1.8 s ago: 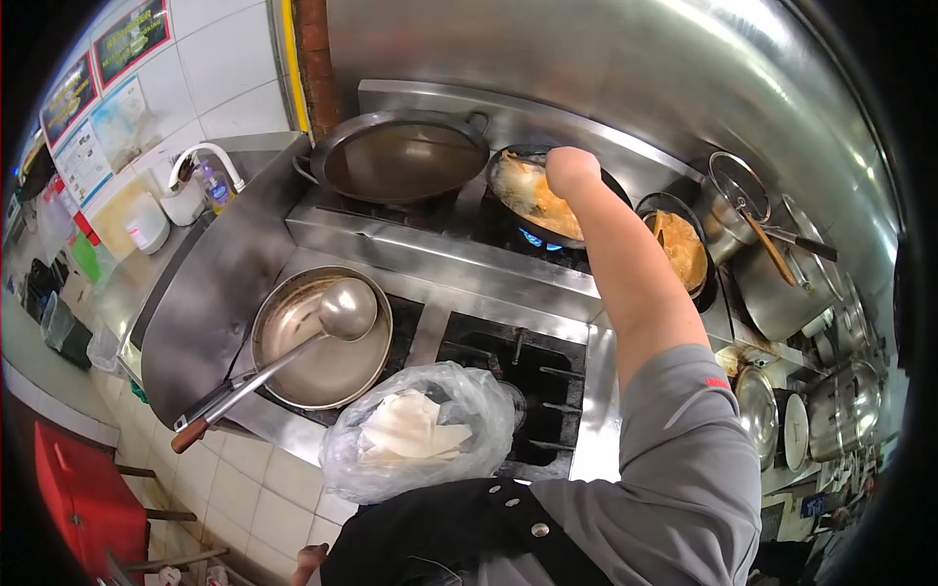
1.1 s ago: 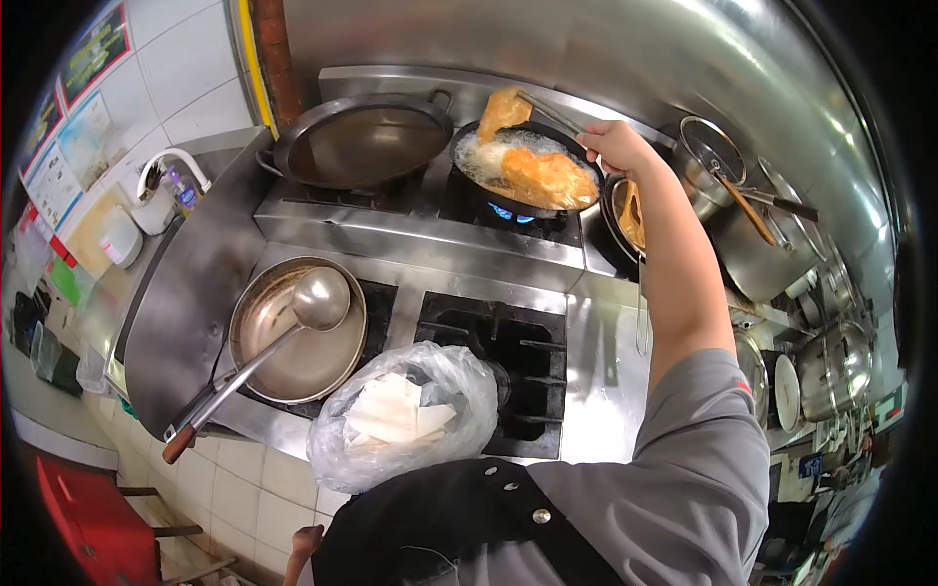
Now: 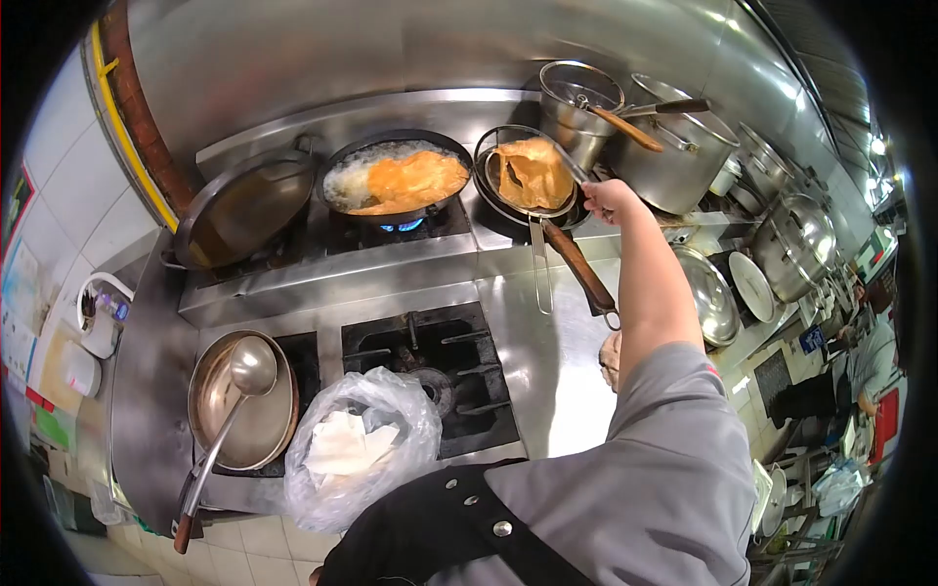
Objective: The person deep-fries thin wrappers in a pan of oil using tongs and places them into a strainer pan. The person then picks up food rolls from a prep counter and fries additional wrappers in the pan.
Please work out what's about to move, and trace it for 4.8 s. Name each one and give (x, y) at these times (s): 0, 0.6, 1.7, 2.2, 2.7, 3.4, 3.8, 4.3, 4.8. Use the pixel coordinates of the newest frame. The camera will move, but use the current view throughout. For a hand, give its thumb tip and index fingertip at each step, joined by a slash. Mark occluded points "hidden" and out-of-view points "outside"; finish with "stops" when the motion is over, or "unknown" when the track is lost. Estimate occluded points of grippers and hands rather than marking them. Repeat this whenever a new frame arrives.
metal tongs: (572, 166) (448, 162) (423, 156) (547, 143) (552, 148) hidden hidden (405, 113) (463, 76)
folded golden fried wrapper: (390, 177) (390, 177) (377, 170) (519, 154) (524, 178) stops
large oval golden fried wrapper: (427, 179) (427, 179) (427, 179) (427, 179) (427, 179) (427, 179) (369, 198) (393, 146) (428, 116)
left hand: (335, 552)/(335, 556) (340, 565)/(342, 567) (343, 566)/(343, 570) (340, 556)/(338, 560) (340, 563)/(339, 566) (350, 562)/(349, 561) (358, 566)/(354, 566) (340, 558)/(339, 560) (339, 554)/(342, 555)
right hand: (581, 185)/(585, 196) (491, 168)/(484, 154) (464, 155)/(460, 146) (575, 163)/(577, 167) (571, 159)/(575, 141) (389, 213)/(389, 204) (390, 177)/(394, 171) (446, 100)/(447, 102) (515, 72)/(512, 72)

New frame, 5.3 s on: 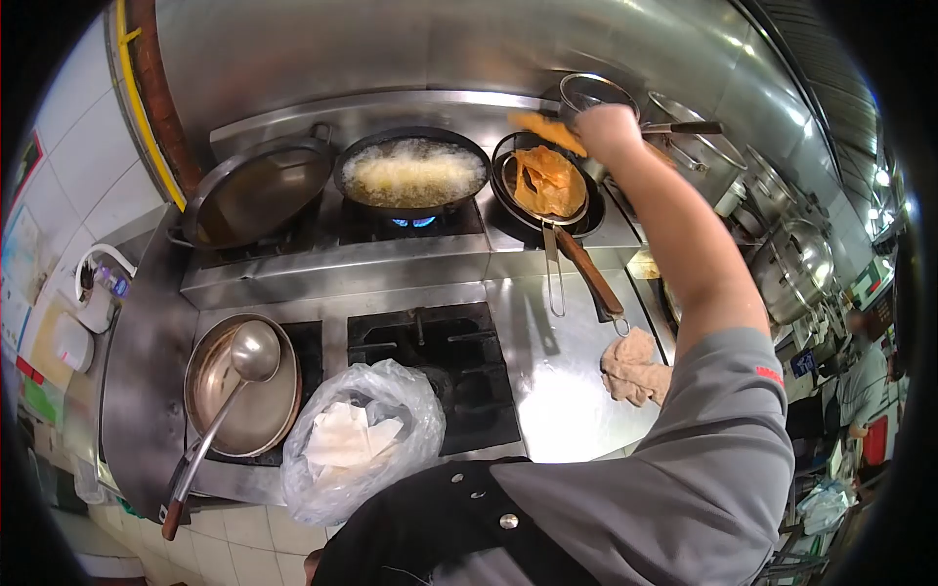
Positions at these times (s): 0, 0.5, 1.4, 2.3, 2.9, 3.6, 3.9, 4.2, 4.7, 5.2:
metal tongs: (538, 138) (569, 191) (573, 386) (572, 404) (573, 403) (572, 403) (574, 403) (574, 402) (526, 396) (476, 175)
large oval golden fried wrapper: (548, 132) (543, 165) (545, 179) stops
left hand: (326, 543)/(329, 543) (324, 549)/(326, 547) (371, 506)/(372, 504) (477, 476)/(466, 475) (475, 473)/(467, 486) (483, 476)/(471, 480) (482, 475)/(470, 479) (453, 511)/(435, 521) outside (323, 552)/(327, 564)
right hand: (594, 133)/(594, 138) (597, 207)/(607, 204) (579, 418)/(593, 401) (582, 431)/(591, 409) (583, 431)/(592, 409) (583, 431)/(592, 410) (584, 431)/(591, 410) (585, 431)/(592, 411) (559, 428)/(560, 405) (514, 185)/(520, 167)

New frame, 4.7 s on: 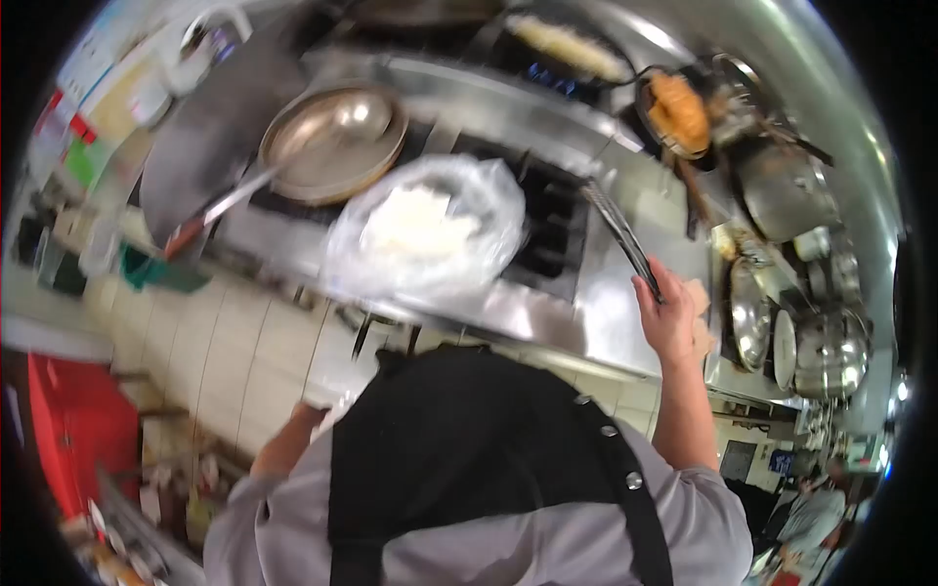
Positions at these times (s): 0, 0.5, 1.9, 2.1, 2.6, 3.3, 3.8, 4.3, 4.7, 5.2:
metal tongs: (621, 236) (641, 54) (617, 49) (620, 45) (616, 56) (614, 56) (617, 54) (616, 45) (615, 23) (616, 34)
long pale food roll: (569, 48) (569, 48) (558, 40) (567, 45) (562, 40) (575, 42) (585, 42) (588, 32) (573, 6) (580, 24)
left hand: (332, 414)/(317, 417) (311, 356)/(308, 371) (315, 387)/(308, 403) (314, 379)/(307, 396) (311, 371)/(308, 386) (318, 374)/(312, 389) (323, 373)/(311, 384) (322, 371)/(308, 383) (324, 375)/(312, 384) (325, 380)/(315, 383)
right hand: (637, 283)/(647, 259) (670, 78)/(677, 71) (641, 63)/(642, 56) (646, 59)/(648, 50) (640, 65)/(638, 62) (637, 72)/(641, 72) (640, 68)/(640, 72) (637, 62)/(642, 59) (641, 40)/(643, 35) (643, 52)/(648, 43)

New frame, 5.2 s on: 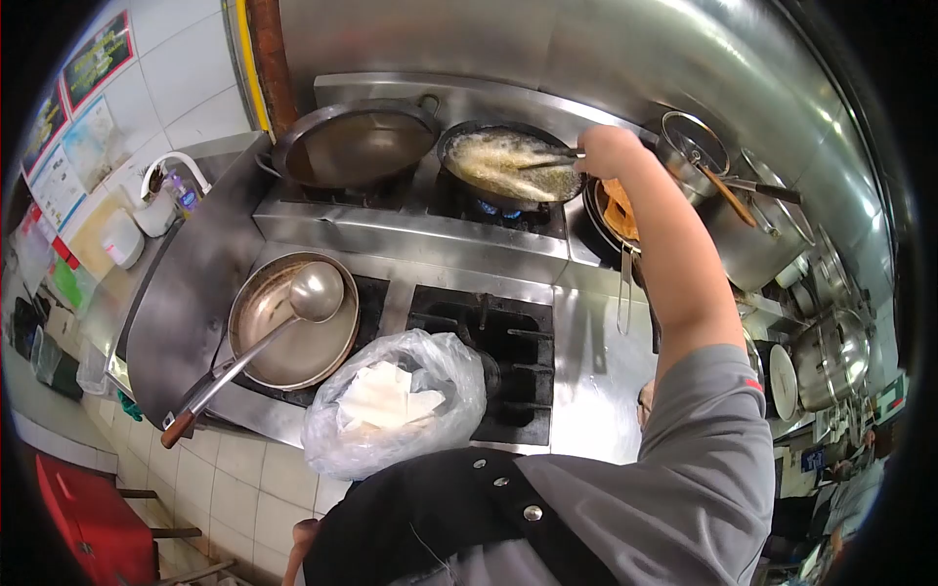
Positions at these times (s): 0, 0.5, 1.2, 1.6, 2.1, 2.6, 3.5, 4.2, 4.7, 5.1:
metal tongs: (551, 158) (544, 256) (588, 346) stops
thin white wrapper: (378, 396) (378, 396) (378, 396) (381, 392) (396, 351) (380, 390) (432, 317) (420, 391) (419, 375) (420, 370)
left hand: (330, 521)/(321, 523) (285, 491)/(291, 498) (346, 419)/(338, 406) (363, 408)/(344, 419) (390, 411)/(383, 399) (366, 449)/(353, 428) (383, 363)/(395, 354) (389, 395)/(401, 383) (375, 390)/(369, 385) (383, 381)/(382, 359)
right hand: (583, 170)/(588, 153) (547, 299)/(561, 281) (594, 364)/(609, 345) (485, 385)/(485, 375) (399, 391)/(333, 347) (365, 399)/(350, 406) (453, 286)/(448, 292) (415, 383)/(415, 368) (421, 375)/(416, 362) (440, 357)/(434, 352)

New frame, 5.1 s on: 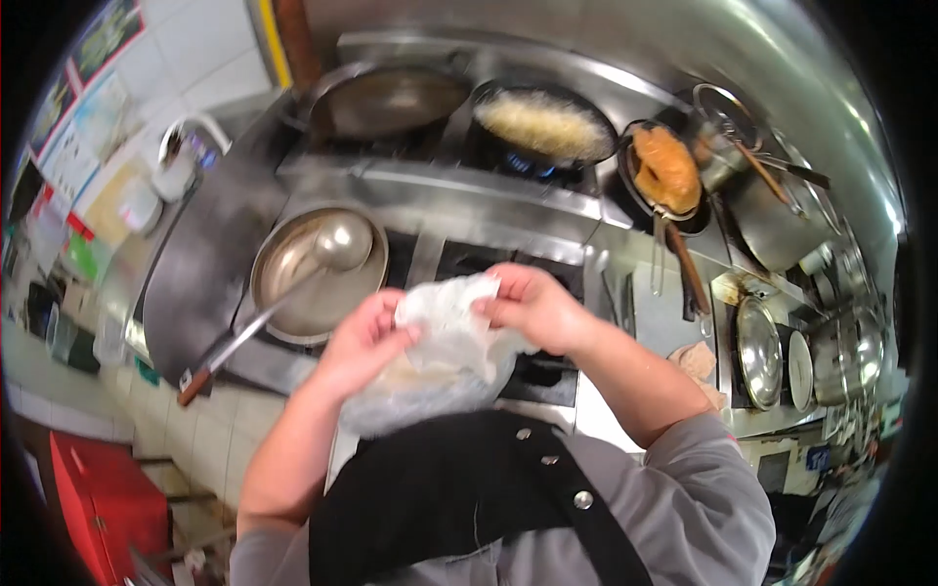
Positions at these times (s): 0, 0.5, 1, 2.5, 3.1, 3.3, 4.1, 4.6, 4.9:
thin white wrapper: (451, 322) (537, 142) (565, 104) (550, 137) stops
thin white wrapper: (405, 357) (405, 357) (405, 357) (405, 357) (405, 357) (405, 357) (403, 351) (412, 319) (426, 297)
left hand: (416, 330)/(415, 307) (486, 115)/(482, 111) (505, 82)/(500, 65) (324, 461)/(318, 461) (321, 496)/(318, 501) (324, 492)/(327, 500) (286, 422)/(286, 419) (378, 339)/(368, 315) (376, 325)/(372, 321)
right hand: (477, 305)/(471, 299) (576, 110)/(574, 106) (590, 125)/(585, 109) (611, 340)/(618, 318) (613, 342)/(614, 333) (608, 327)/(611, 318) (419, 360)/(411, 352) (402, 286)/(393, 274) (439, 264)/(435, 257)

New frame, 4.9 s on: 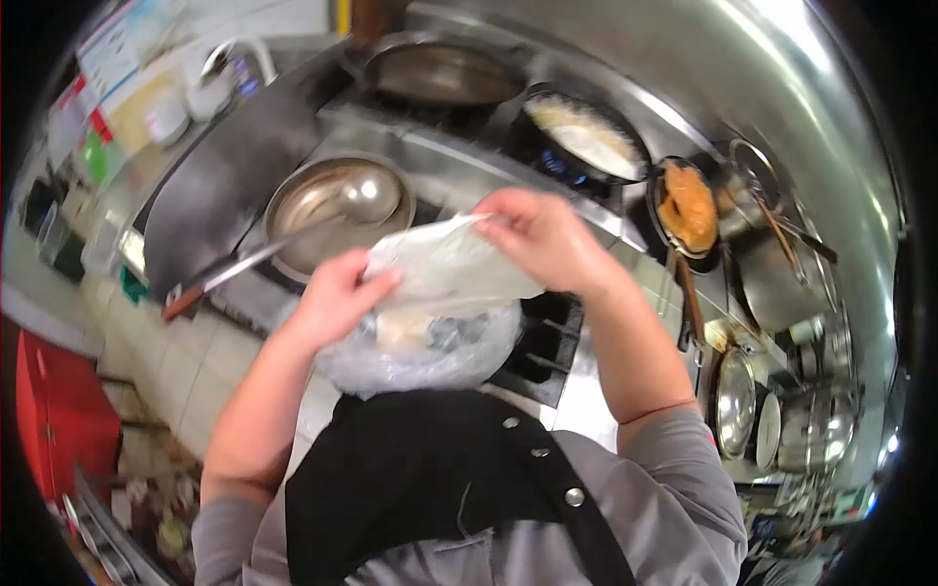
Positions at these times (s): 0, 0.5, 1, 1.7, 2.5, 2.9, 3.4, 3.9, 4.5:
thin white wrapper: (447, 264) (533, 102) (590, 112) (590, 112) hidden hidden hidden hidden hidden
left hand: (399, 275)/(393, 272) (360, 309)/(357, 295) (327, 302)/(323, 288) (234, 346)/(243, 352) (279, 524)/(286, 527) outside outside outside outside
right hand: (482, 227)/(479, 221) (583, 53)/(583, 54) (661, 114)/(665, 118) (581, 267)/(578, 259) (391, 338)/(386, 335) (334, 444)/(336, 442) (299, 543)/(303, 534) (307, 558)/(307, 546) (273, 579)/(270, 570)

